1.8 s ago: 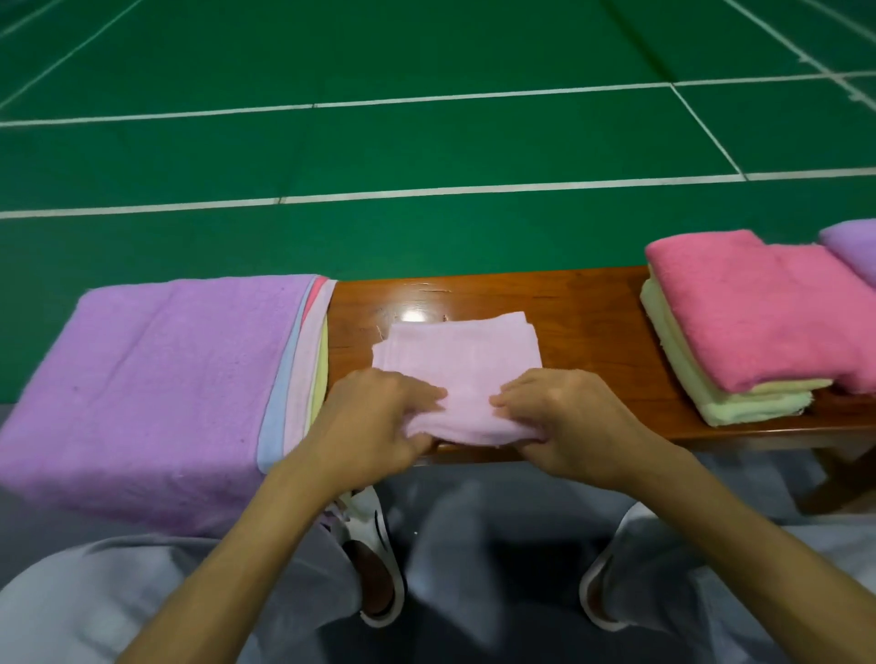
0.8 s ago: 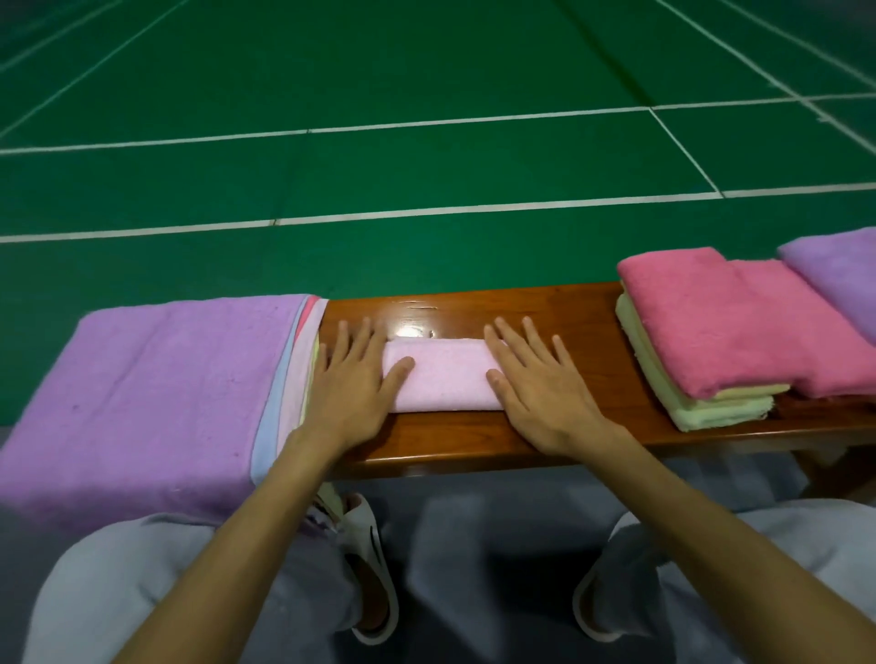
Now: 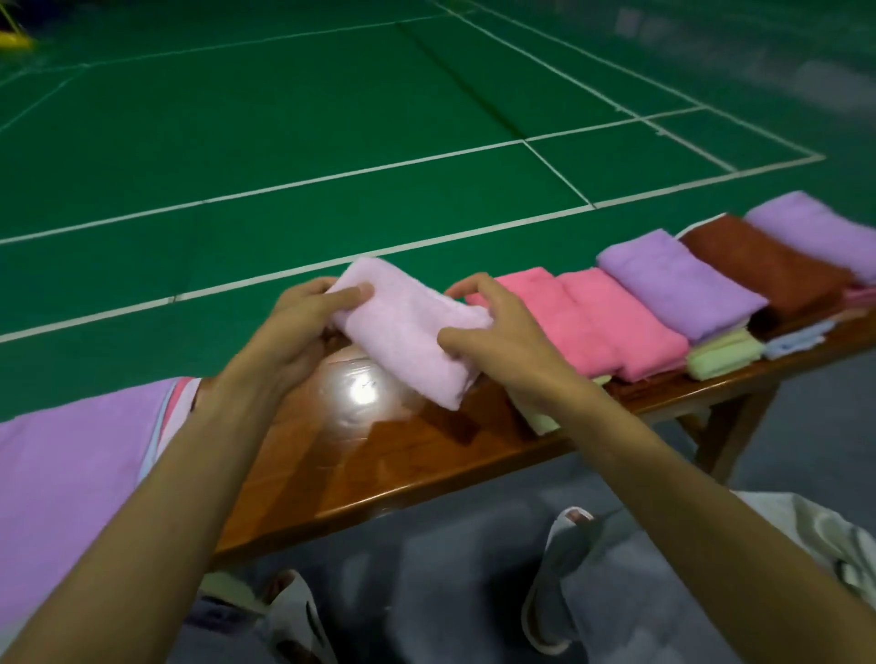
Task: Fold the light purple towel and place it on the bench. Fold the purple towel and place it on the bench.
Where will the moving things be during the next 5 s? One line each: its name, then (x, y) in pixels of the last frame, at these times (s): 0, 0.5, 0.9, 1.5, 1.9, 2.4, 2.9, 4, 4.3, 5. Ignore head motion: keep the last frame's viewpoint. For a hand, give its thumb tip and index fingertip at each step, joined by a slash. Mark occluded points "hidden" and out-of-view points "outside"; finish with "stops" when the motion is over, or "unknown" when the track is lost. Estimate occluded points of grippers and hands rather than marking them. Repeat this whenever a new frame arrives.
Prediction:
light purple towel: (408, 330) (622, 298) (608, 301) stops
purple towel: (62, 493) (62, 493) (62, 493) (62, 493) (62, 493) (62, 493) outside (366, 433) (376, 431) (363, 436)
left hand: (367, 294)/(365, 294) (596, 251)/(569, 245) (614, 306)/(606, 269) (557, 339)/(544, 274) (261, 421)/(245, 361) (8, 483)/(10, 480) outside (314, 442)/(285, 392) (339, 428)/(319, 380) (247, 431)/(216, 439)
right hand: (444, 342)/(446, 303) (659, 302)/(674, 304) (613, 299)/(600, 263) (544, 312)/(542, 258) (297, 412)/(314, 360) (140, 452)/(159, 452) (122, 457)/(122, 465) (432, 356)/(448, 344) (368, 415)/(369, 368) (457, 379)/(461, 362)

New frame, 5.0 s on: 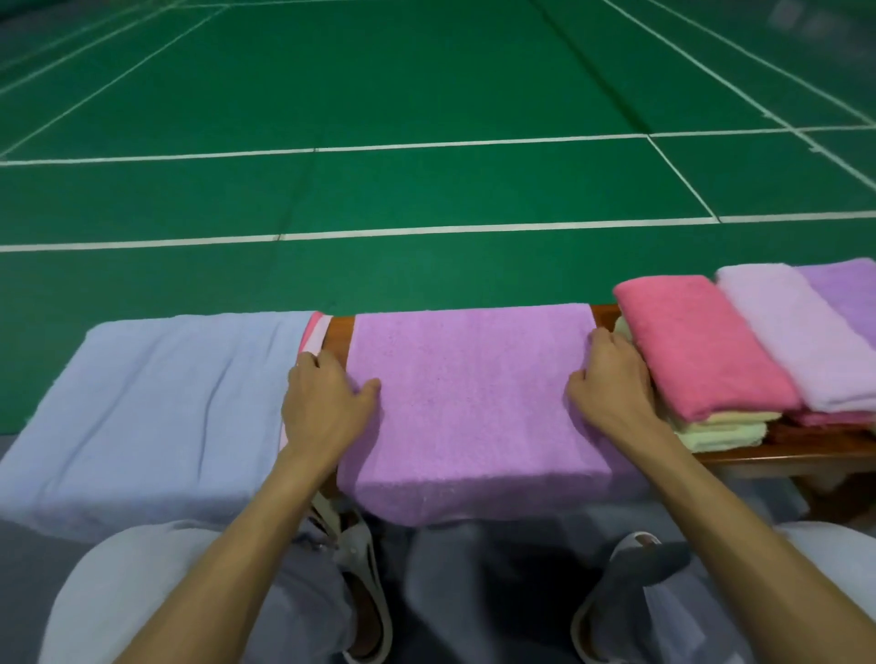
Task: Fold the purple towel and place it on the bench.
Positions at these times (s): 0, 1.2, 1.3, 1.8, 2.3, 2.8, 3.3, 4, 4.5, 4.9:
purple towel: (479, 408) (463, 409) (466, 407) (456, 221) (460, 387) (460, 398) (460, 398) (463, 400) (461, 371) (463, 349)
left hand: (371, 377)/(342, 377) (321, 333)/(310, 341) (311, 320)/(302, 335) (271, 221)/(260, 222) (310, 461)/(308, 459) (443, 368)/(430, 325) (440, 391)/(416, 343) (353, 373)/(340, 372) (341, 346)/(327, 307) (311, 309)/(312, 295)
right hand: (586, 374)/(595, 357) (609, 317)/(607, 311) (612, 302)/(611, 305) (651, 194)/(662, 206) (621, 438)/(636, 449) (465, 381)/(472, 335) (482, 390)/(489, 342) (567, 362)/(578, 363) (585, 333)/(586, 285) (620, 313)/(596, 291)

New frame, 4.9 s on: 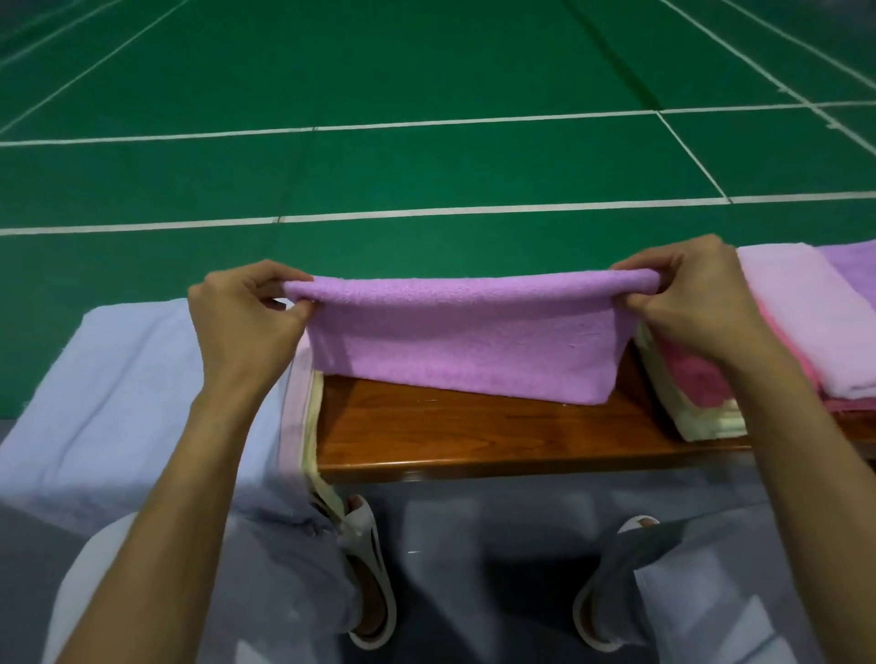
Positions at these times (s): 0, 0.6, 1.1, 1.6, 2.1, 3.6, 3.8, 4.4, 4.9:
purple towel: (468, 333) (474, 369) (471, 367) (471, 367) (471, 367) (459, 374) stops
left hand: (311, 291)/(311, 276) (332, 429)/(335, 399) (460, 360)/(451, 317) (409, 353)/(381, 313) (440, 351)/(401, 301) (414, 378)/(430, 302) (394, 351)/(398, 307) (466, 356)/(457, 312) (434, 354)/(421, 309)
right hand: (632, 295)/(607, 272) (624, 400)/(604, 372) (460, 372)/(456, 323) (524, 343)/(538, 301) (558, 336)/(617, 307) (519, 307)/(524, 260) (515, 321)/(517, 274) (456, 377)/(450, 320) (499, 345)/(503, 303)

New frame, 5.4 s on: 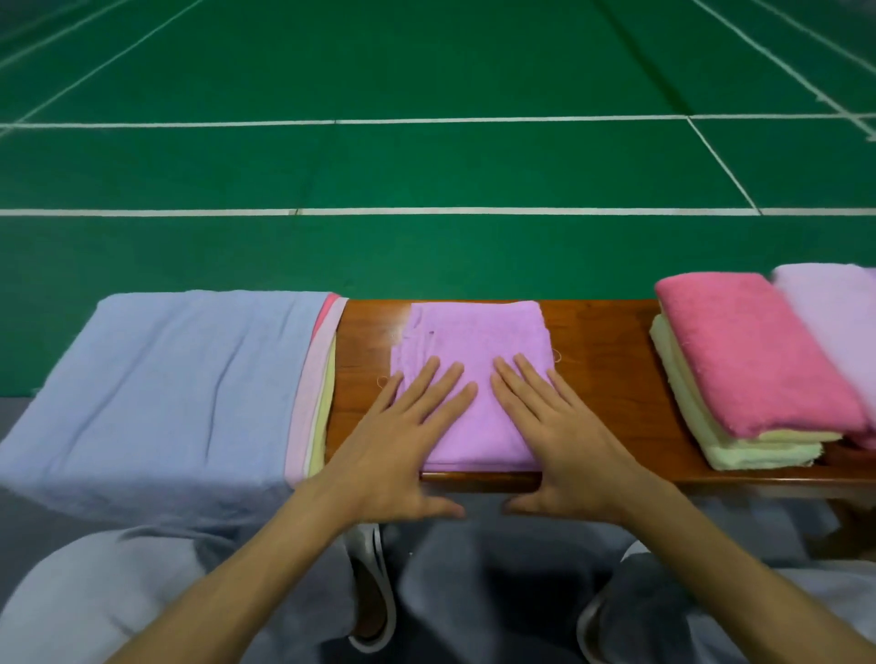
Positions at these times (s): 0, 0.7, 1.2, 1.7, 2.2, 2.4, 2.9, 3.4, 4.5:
purple towel: (474, 385) (490, 382) (491, 369) (498, 371) (498, 371) (496, 370) (516, 357) (752, 271) outside
left hand: (473, 500)/(473, 381) (450, 353)/(442, 364) (430, 320)/(424, 350) (483, 377)/(483, 335) (449, 360)/(443, 331) (460, 351)/(408, 377) (486, 360)/(463, 344) (703, 239)/(667, 233) outside
right hand: (496, 499)/(498, 375) (552, 375)/(539, 387) (566, 332)/(578, 369) (493, 388)/(498, 340) (544, 374)/(549, 327) (555, 341)/(586, 355) (546, 349)/(555, 340) (821, 261)/(839, 264) outside

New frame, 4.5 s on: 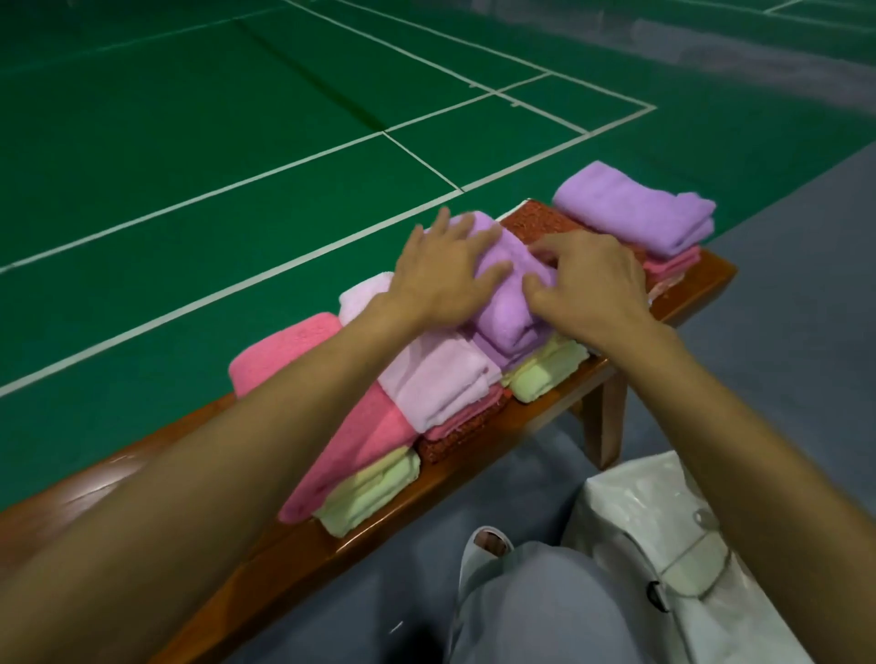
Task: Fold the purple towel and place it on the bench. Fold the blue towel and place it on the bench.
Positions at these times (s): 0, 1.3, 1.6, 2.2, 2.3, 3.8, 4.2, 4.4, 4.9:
purple towel: (504, 281) hidden hidden hidden hidden (268, 324) stops
blue towel: outside outside outside outside outside (111, 606) (118, 605) (103, 612) (30, 662)
left hand: (504, 258)/(495, 221) outside outside outside outside outside outside outside outside
right hand: (529, 270)/(526, 254) outside outside outside outside (142, 517)/(179, 437) (203, 485)/(231, 474) (182, 483)/(188, 470) (123, 500)/(94, 485)

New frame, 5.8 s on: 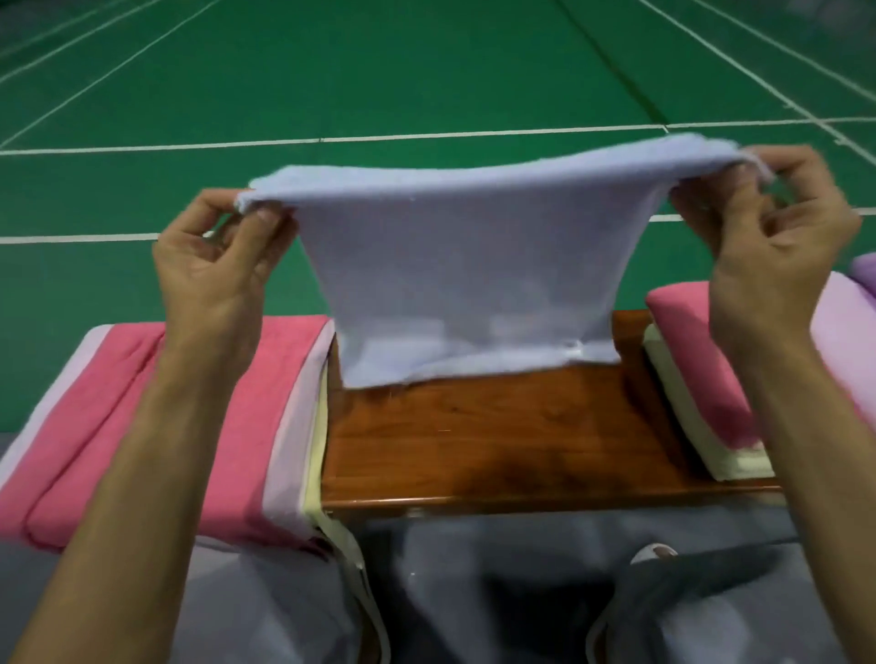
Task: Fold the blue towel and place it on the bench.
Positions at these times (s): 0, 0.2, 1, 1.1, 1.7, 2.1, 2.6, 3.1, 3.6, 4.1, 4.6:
blue towel: (479, 260) (476, 272) (478, 419) (478, 419) (478, 419) (478, 419) (480, 415) (471, 404) (483, 378) (479, 302) (476, 380)
left hand: (279, 208)/(267, 211) (266, 293)/(264, 293) (397, 355)/(391, 353) (446, 369)/(434, 331) (395, 387)/(373, 340) (380, 384)/(346, 362) (363, 375)/(363, 370) (348, 366)/(361, 315) (335, 340)/(334, 316) (312, 324)/(308, 313) (421, 359)/(412, 325)
right hand: (728, 162)/(722, 171) (693, 219)/(691, 226) (554, 383)/(563, 388) (506, 374)/(509, 340) (559, 372)/(572, 330) (570, 363)/(608, 333) (583, 360)/(589, 349) (595, 349)/(583, 309) (640, 337)/(620, 310) (658, 298)/(635, 277) (511, 362)/(524, 311)

